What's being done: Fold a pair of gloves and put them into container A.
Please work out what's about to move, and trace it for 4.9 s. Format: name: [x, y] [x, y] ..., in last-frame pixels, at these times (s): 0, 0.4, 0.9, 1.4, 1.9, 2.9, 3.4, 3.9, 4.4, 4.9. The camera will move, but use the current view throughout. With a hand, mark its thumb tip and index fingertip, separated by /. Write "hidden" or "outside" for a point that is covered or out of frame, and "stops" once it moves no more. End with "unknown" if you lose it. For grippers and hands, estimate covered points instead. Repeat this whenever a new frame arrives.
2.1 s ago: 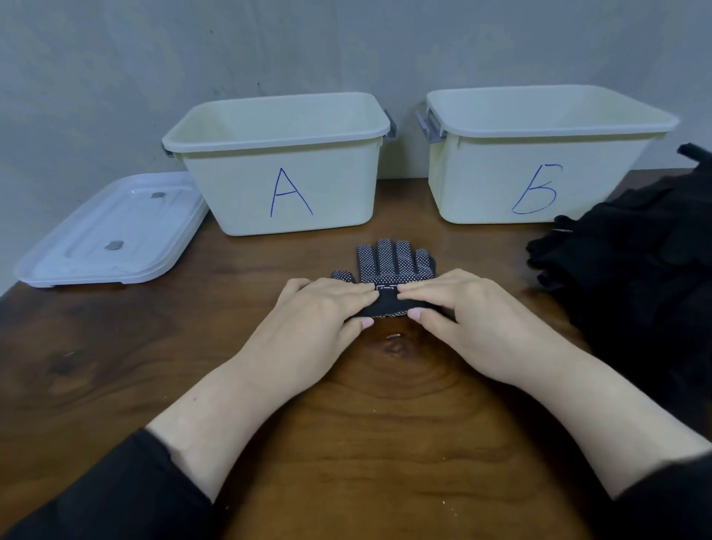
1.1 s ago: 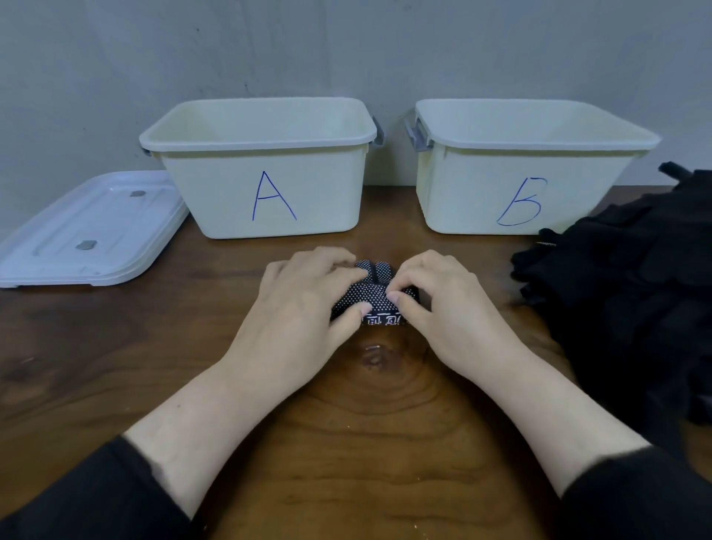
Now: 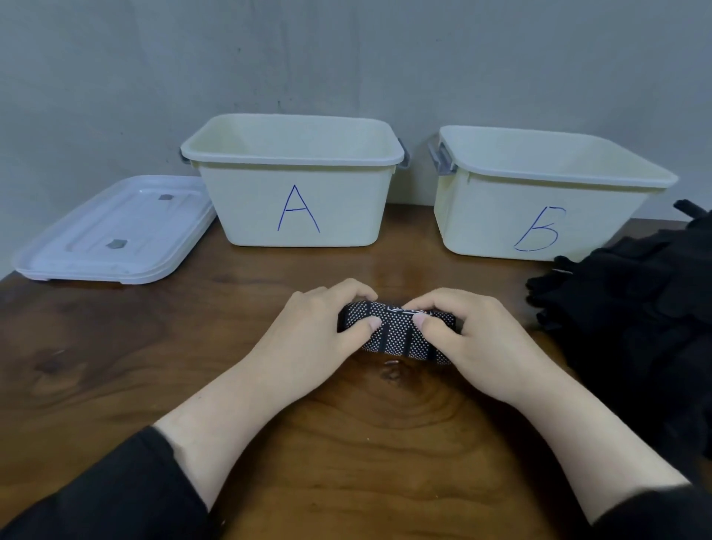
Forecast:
pair of black dotted gloves: [397, 332] [393, 338] [404, 344] [370, 156] [314, 135] [222, 128] hidden hidden hidden hidden
black dotted glove: hidden hidden hidden hidden hidden hidden hidden [664, 441] outside [443, 261]
left hand: [379, 319]/[381, 298] [369, 315]/[369, 311] [348, 300]/[368, 285] [213, 181]/[227, 157] [190, 128]/[205, 154] [282, 152]/[297, 153] [503, 318]/[514, 308] [545, 342]/[553, 330] [484, 341]/[501, 340] [305, 265]/[332, 282]
right hand: [417, 314]/[401, 318] [400, 328]/[387, 316] [400, 339]/[382, 325] [390, 167]/[373, 158] [325, 138]/[328, 141] [334, 112]/[331, 139] [545, 322]/[520, 318] [615, 437]/[627, 402] outside/[692, 411] [469, 135]/[467, 176]

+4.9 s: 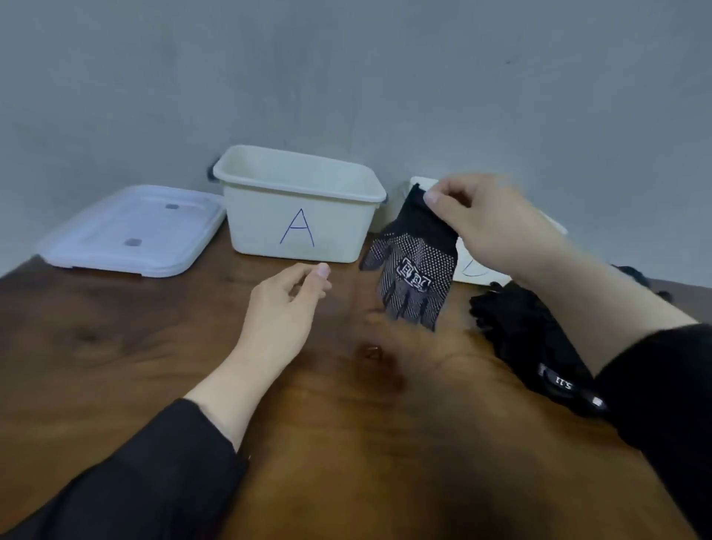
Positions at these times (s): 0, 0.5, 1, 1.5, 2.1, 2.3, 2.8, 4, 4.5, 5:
black dotted glove: [415, 262] [353, 318] [366, 323] [363, 320] [369, 310] stops
black dotted glove: hidden hidden hidden hidden hidden hidden [569, 285] [567, 280] [532, 261] [388, 202]
left hand: [318, 265]/[333, 280] [315, 304]/[326, 304] [354, 311]/[362, 311] [336, 298]/[341, 284] [335, 304]/[338, 291] [335, 302]/[333, 281] [418, 306]/[414, 300] [469, 328]/[466, 312] [362, 301]/[368, 295] [307, 286]/[313, 277]
right hand: [430, 192]/[429, 215] [368, 349]/[360, 329] [371, 348]/[362, 357] [382, 324]/[370, 311] [376, 308]/[372, 286] [379, 311]/[372, 296] [442, 278]/[433, 286] [589, 243]/[582, 234] [525, 196]/[516, 167] [419, 176]/[411, 174]

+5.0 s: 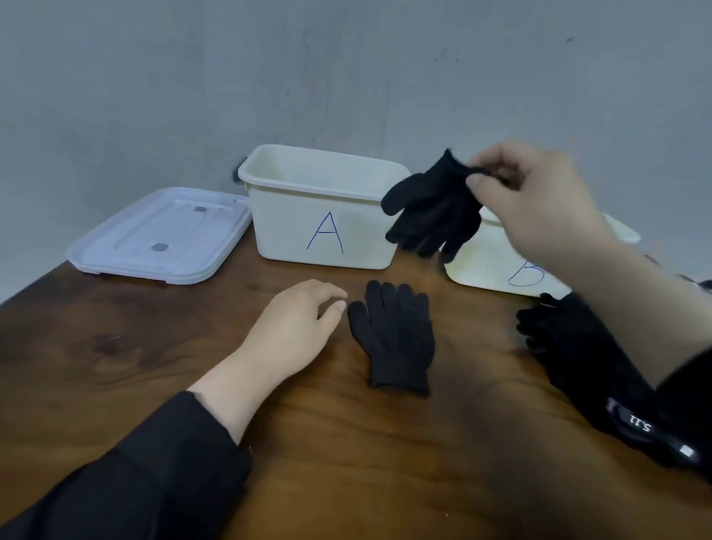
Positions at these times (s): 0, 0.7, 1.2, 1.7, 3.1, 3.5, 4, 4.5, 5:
black dotted glove: [396, 336] [396, 336] [396, 336] [411, 382] [402, 353] [402, 344] [407, 351] [405, 345] [404, 342]
black dotted glove: [437, 208] [394, 322] [404, 321] [401, 331] [402, 318] stops
left hand: [341, 298]/[347, 288] [385, 368]/[387, 352] [395, 345]/[390, 350] [398, 388]/[395, 369] [375, 342]/[388, 336] [386, 352]/[397, 321] [380, 343]/[386, 341] [378, 337]/[392, 319] [384, 350]/[392, 311]
right hand: [475, 176]/[466, 175] [409, 375]/[404, 341] [406, 384]/[404, 335] [410, 399]/[405, 376] [416, 355]/[404, 347] [418, 347]/[406, 339] [422, 350]/[416, 349] [416, 347]/[406, 341] [409, 355]/[399, 332]

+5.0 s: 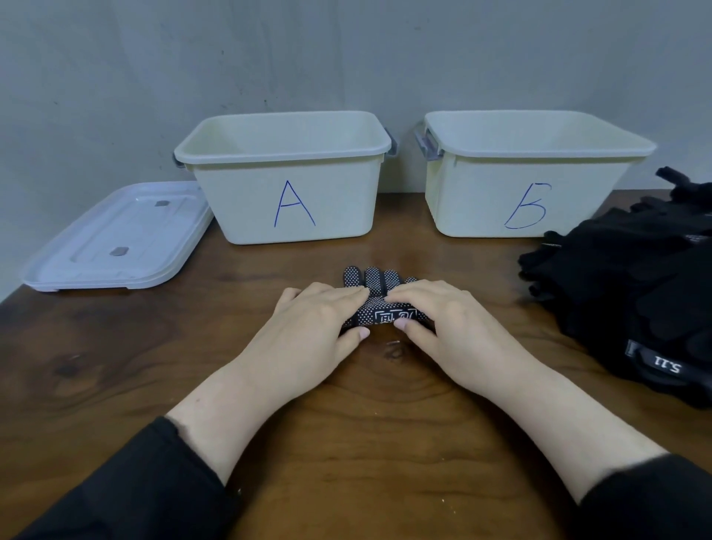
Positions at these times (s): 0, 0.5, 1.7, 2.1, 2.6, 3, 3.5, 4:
black dotted glove: [384, 313] [395, 313] [392, 306] [380, 124] [299, 116] [254, 169] hidden hidden
black dotted glove: [382, 287] [395, 310] [390, 303] [374, 117] [294, 109] [249, 165] hidden hidden
left hand: [370, 323]/[374, 277] [372, 310]/[375, 294] [279, 246]/[285, 230] [210, 158]/[220, 147] [196, 141]/[198, 150] [189, 138]/[192, 146] [218, 135]/[229, 137] [459, 273]/[471, 259]
right hand: [399, 323]/[385, 299] [414, 302]/[406, 299] [388, 302]/[376, 292] [385, 117]/[367, 122] [303, 105]/[302, 113] [242, 148]/[265, 159] [323, 85]/[316, 102] [508, 263]/[490, 264]

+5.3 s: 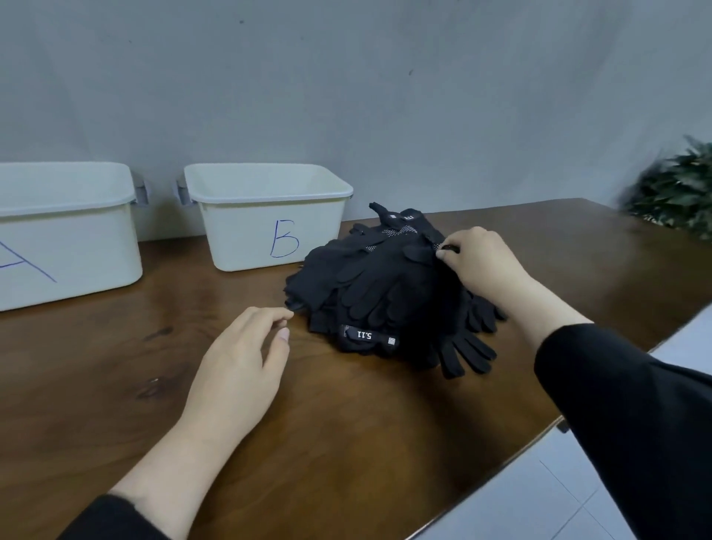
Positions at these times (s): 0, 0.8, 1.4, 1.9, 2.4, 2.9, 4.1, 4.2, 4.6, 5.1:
black dotted glove: [439, 273] [212, 197] [90, 394] [100, 393] [8, 350] outside [60, 364] stops
black dotted glove: hidden hidden hidden hidden hidden hidden [358, 282] [358, 282] [373, 278] [388, 274]
left hand: [283, 329]/[291, 312] [82, 312]/[100, 298] [77, 365]/[93, 354] [84, 370]/[94, 328] [22, 340]/[35, 291] [11, 326]/[42, 327] [88, 373]/[120, 353] [127, 360]/[152, 337] [215, 347]/[232, 319] [206, 346]/[222, 317]
right hand: [442, 251]/[440, 259] [236, 114]/[240, 131] [197, 339]/[178, 327] [177, 347]/[160, 338] [96, 273]/[81, 276] [49, 298]/[39, 298] [168, 363]/[157, 366] [207, 337]/[195, 339] [350, 248]/[342, 237] [405, 249]/[402, 247]

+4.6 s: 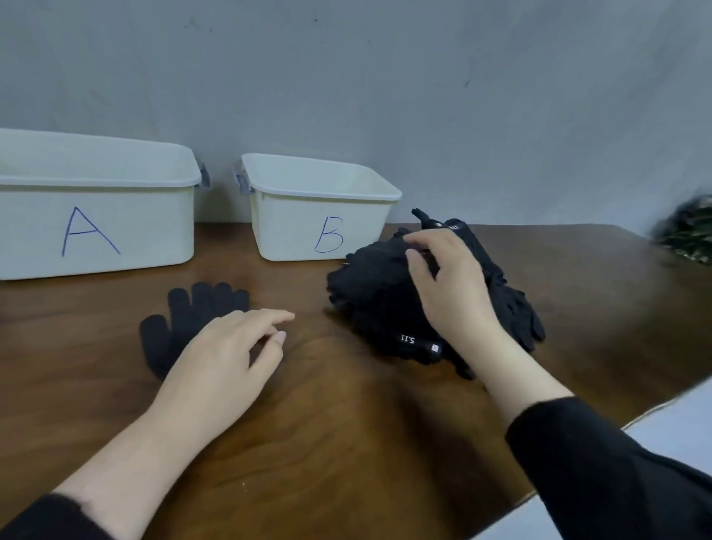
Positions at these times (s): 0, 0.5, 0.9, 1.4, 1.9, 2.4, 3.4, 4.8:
black dotted glove: [429, 285] [438, 283] [422, 222] [352, 249] [216, 296] [183, 274] [194, 263] [146, 343]
left hand: [283, 332]/[298, 308] [273, 330]/[288, 305] [269, 323]/[280, 297] [243, 292]/[254, 274] [178, 264]/[202, 270] [127, 276]/[149, 271] [42, 273]/[67, 268] [82, 303]/[92, 268]
right hand: [414, 253]/[406, 241] [457, 260]/[455, 257] [445, 183]/[442, 184] [326, 194]/[338, 211] [237, 258]/[245, 253] [225, 199]/[222, 184] [198, 191]/[210, 197] [176, 364]/[177, 343]

